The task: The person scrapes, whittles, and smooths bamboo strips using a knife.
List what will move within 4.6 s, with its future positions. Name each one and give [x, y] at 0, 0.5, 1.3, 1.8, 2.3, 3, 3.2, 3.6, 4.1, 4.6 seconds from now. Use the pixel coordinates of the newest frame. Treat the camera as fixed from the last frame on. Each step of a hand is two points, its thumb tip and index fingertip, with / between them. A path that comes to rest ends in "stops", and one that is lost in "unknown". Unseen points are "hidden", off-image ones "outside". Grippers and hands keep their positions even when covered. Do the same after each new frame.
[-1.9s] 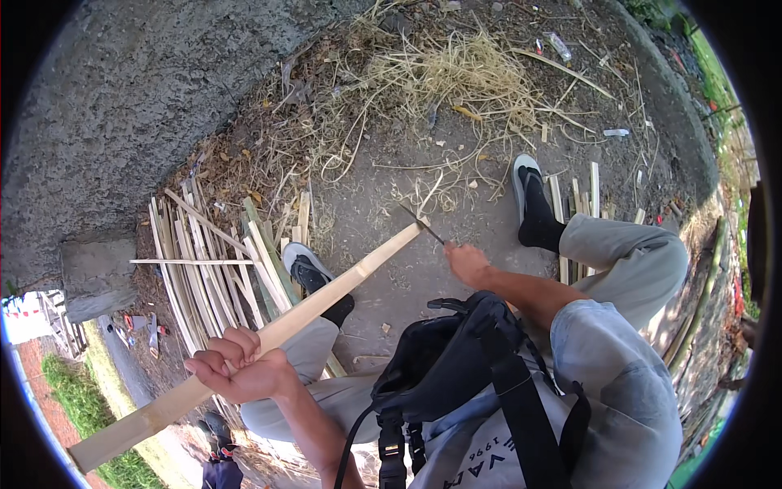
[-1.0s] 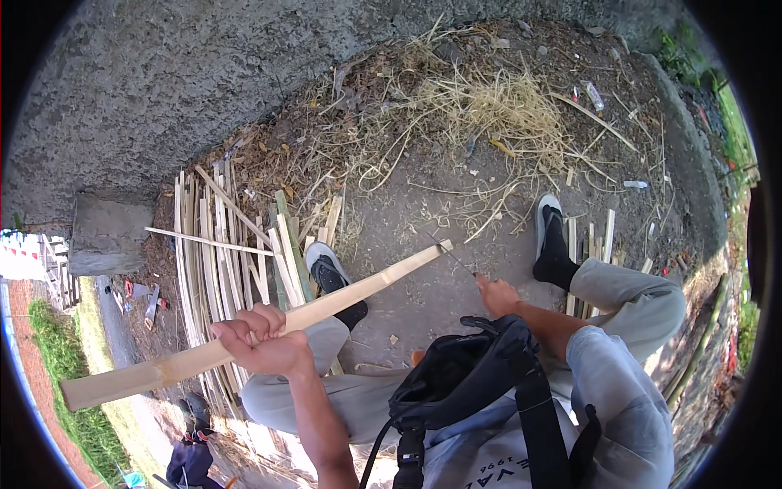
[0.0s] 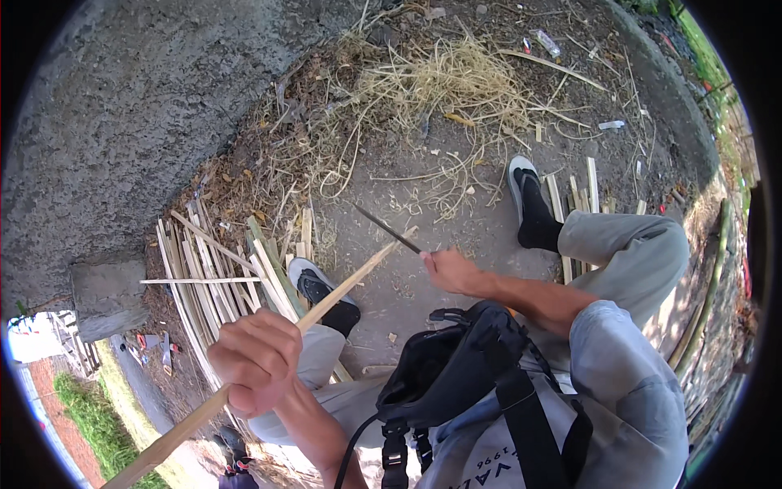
long bamboo strip: [297, 329] [306, 343] [298, 356] [296, 348] [279, 358] [268, 352] [269, 348] [248, 348] [262, 311] [259, 306]
knife with wooden handle: [398, 237] [355, 255] [385, 256] [409, 242] [390, 268] [428, 247] [447, 246] [448, 247] [456, 242] [456, 242]
left hand: [238, 400]/[261, 384] [248, 430]/[251, 407] [266, 432]/[254, 417] [266, 420]/[252, 404] [246, 410]/[240, 402] [239, 397]/[236, 391] [242, 391]/[236, 385] [187, 379]/[204, 384] [160, 407]/[188, 419] [159, 404]/[185, 412]
right hand: [422, 254]/[434, 265] [394, 270]/[404, 278] [408, 277]/[420, 285] [422, 257]/[434, 265] [410, 278]/[416, 278] [447, 268]/[453, 268] [467, 263]/[469, 263] [468, 260]/[475, 261] [473, 255]/[479, 255] [478, 257]/[480, 254]

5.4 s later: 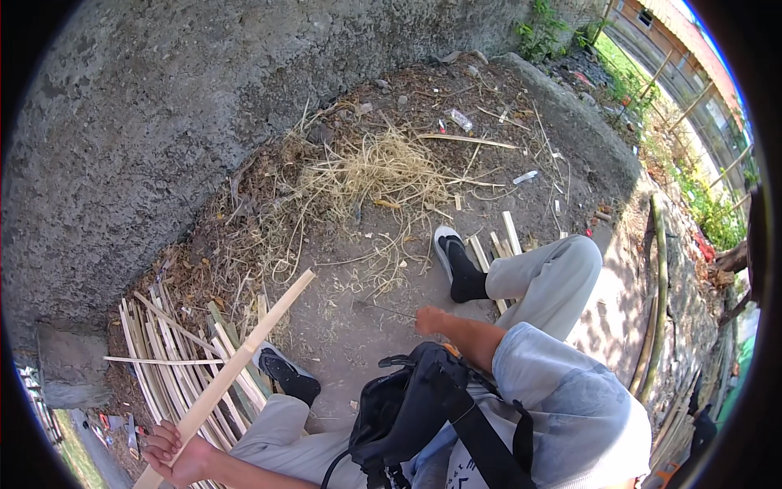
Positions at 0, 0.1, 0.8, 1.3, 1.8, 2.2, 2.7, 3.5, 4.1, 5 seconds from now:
long bamboo strip: [230, 373] [230, 373] [208, 400] [208, 398] [209, 397] [204, 408] [201, 410] [206, 405] [202, 380] [217, 366]
knife with wooden handle: [398, 314] [399, 314] [378, 210] [410, 231] [381, 219] [379, 238] [363, 184] [381, 285] [370, 272] [350, 296]
pile of curly bamboo shavings: [374, 171] [374, 171] [374, 171] [374, 171] [370, 171] [369, 171] [352, 162] [370, 168] stops
right hand: [417, 322]/[422, 320] [417, 323]/[422, 320] [399, 231]/[407, 232] [418, 245]/[422, 238] [399, 207]/[402, 205] [407, 226]/[404, 221] [374, 172]/[376, 172] [395, 296]/[412, 298] [384, 288]/[397, 287] [368, 314]/[379, 319]

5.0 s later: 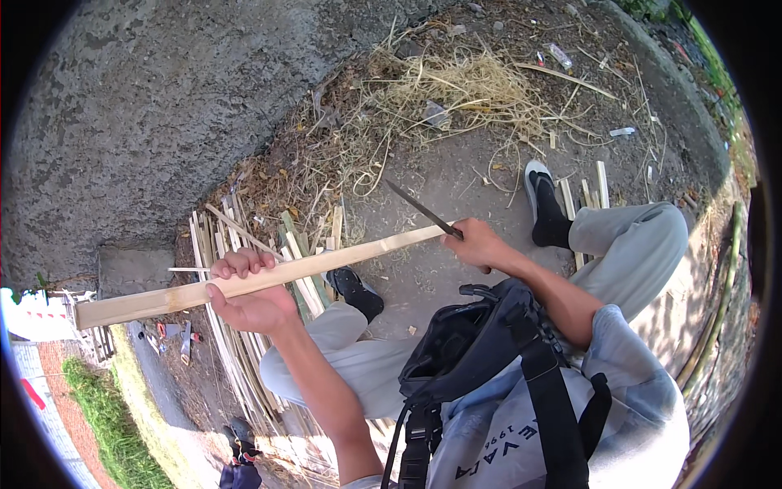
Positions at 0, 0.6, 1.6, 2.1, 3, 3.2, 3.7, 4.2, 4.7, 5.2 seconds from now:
long bamboo strip: [279, 274] [278, 268] [283, 259] [287, 271] [304, 281] [302, 283] [295, 279] [293, 279] [287, 277] [279, 278]
knife with wooden handle: [431, 216] [441, 200] [448, 204] [413, 190] [398, 241] [426, 225] [433, 238] [454, 229] [471, 236] [470, 235]
left hand: [206, 287]/[228, 274] [205, 283]/[233, 258] [203, 268]/[210, 241] [198, 292]/[239, 289] [190, 318]/[234, 318] [202, 308]/[243, 316] [193, 295]/[229, 313] [198, 288]/[233, 305] [195, 285]/[227, 307] [194, 283]/[228, 302]
right hand: [447, 238]/[457, 246] [442, 238]/[449, 228] [463, 220]/[469, 217] [446, 210]/[453, 218] [419, 253]/[431, 260] [445, 241]/[458, 250] [446, 251]/[454, 255] [466, 241]/[476, 246] [473, 247]/[482, 252] [485, 248]/[494, 253]

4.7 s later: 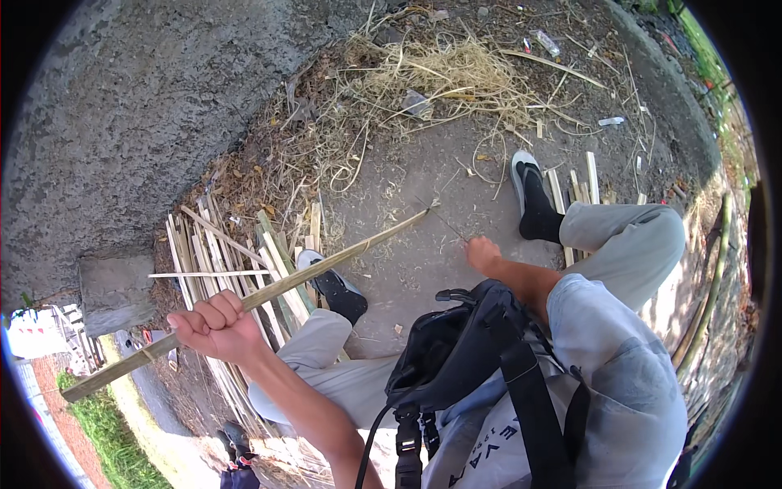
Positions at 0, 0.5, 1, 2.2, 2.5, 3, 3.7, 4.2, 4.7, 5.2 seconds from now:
long bamboo strip: [262, 296] [254, 297] [251, 296] [232, 312] [232, 320] [201, 363] [246, 325] [228, 323] [238, 245] [282, 240]
knife with wooden handle: [455, 231] [454, 229] [446, 223] [454, 223] [456, 220] [454, 213] [469, 158] [487, 124] [501, 21] [480, 44]
left hand: [167, 314]/[203, 332] [166, 309]/[203, 326] [170, 309]/[199, 318] [173, 318]/[204, 323] [174, 327]/[207, 328] [151, 382]/[174, 377] [155, 390]/[175, 385] [149, 380]/[164, 378] [126, 329]/[134, 332] [139, 340]/[149, 344]
right hand: [457, 242]/[467, 246] [469, 242]/[478, 247] [457, 235]/[469, 244] [465, 229]/[480, 241] [466, 224]/[483, 241] [464, 216]/[480, 232] [467, 181]/[471, 191] [473, 145]/[474, 144] [477, 69]/[494, 65] [472, 86]/[490, 81]

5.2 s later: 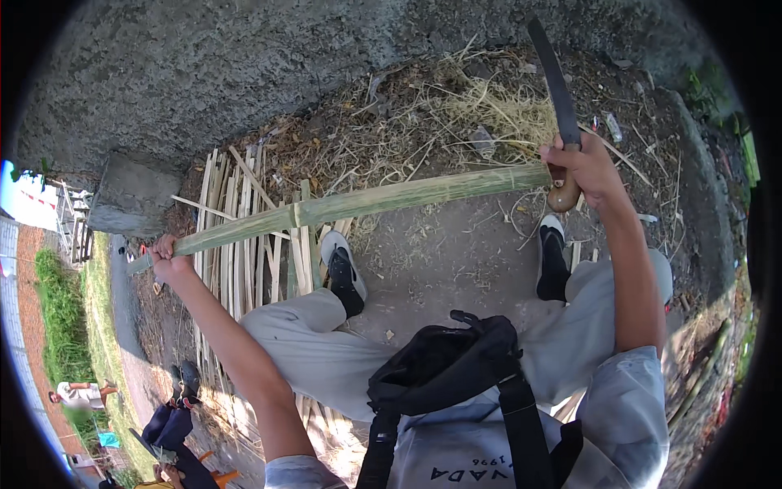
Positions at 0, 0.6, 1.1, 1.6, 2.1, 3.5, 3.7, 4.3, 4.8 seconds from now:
long bamboo strip: [336, 207] [343, 186] [297, 203] [276, 220] [285, 206] [298, 174] [287, 173] [289, 173] [287, 181]
knife with wooden handle: [563, 112] [582, 113] [610, 112] [573, 140] [586, 146] [431, 215] [400, 152] [410, 176] [428, 216]
left hand: [147, 243]/[154, 251] [148, 243]/[157, 251] [147, 265]/[158, 272] [180, 209]/[192, 232] [233, 169]/[235, 183] [219, 132]/[261, 169] [217, 133]/[258, 171] [221, 133]/[262, 171] [223, 138]/[260, 180]
right hand: [544, 144]/[560, 146] [551, 119]/[567, 124] [577, 126]/[593, 137] [582, 161]/[595, 156] [583, 157]/[594, 152] [440, 232]/[452, 240] [437, 182]/[443, 204] [448, 212]/[458, 229] [446, 239]/[457, 258]

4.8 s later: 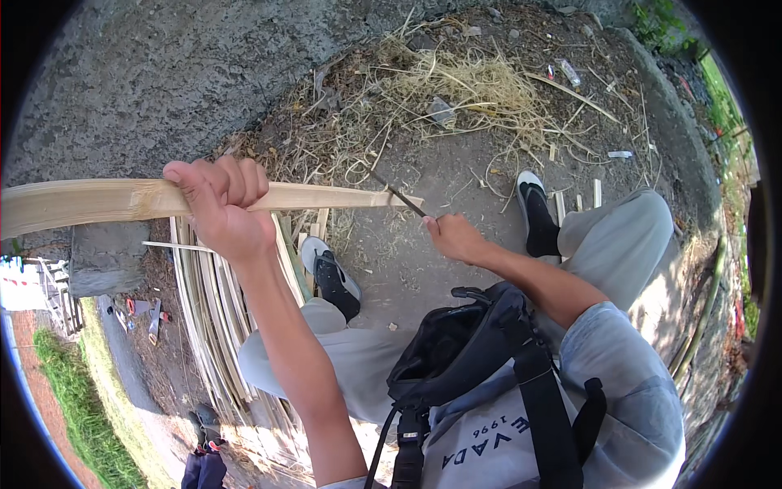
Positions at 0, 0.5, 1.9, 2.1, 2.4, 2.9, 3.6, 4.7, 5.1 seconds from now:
long bamboo strip: [244, 196] [261, 197] [291, 249] [297, 253] [299, 265] [291, 251] [285, 238] [269, 265] [282, 264]
knife with wooden handle: [403, 198] [394, 189] [378, 196] [402, 206] [358, 201] [417, 218] [403, 225] [374, 220] [395, 203]
left hand: [164, 166]/[215, 202] [191, 165]/[240, 210] [260, 266]/[231, 280] [258, 275]/[232, 292] [263, 298]/[229, 305] [239, 274]/[221, 291] [225, 260]/[209, 282] [235, 282]/[215, 295] [239, 291]/[219, 305]
right hand: [427, 216]/[442, 233] [419, 207]/[428, 227] [400, 214]/[414, 237] [413, 216]/[423, 239] [394, 229]/[397, 246] [425, 224]/[435, 238] [405, 241]/[416, 246] [382, 234]/[397, 249] [403, 230]/[413, 245]

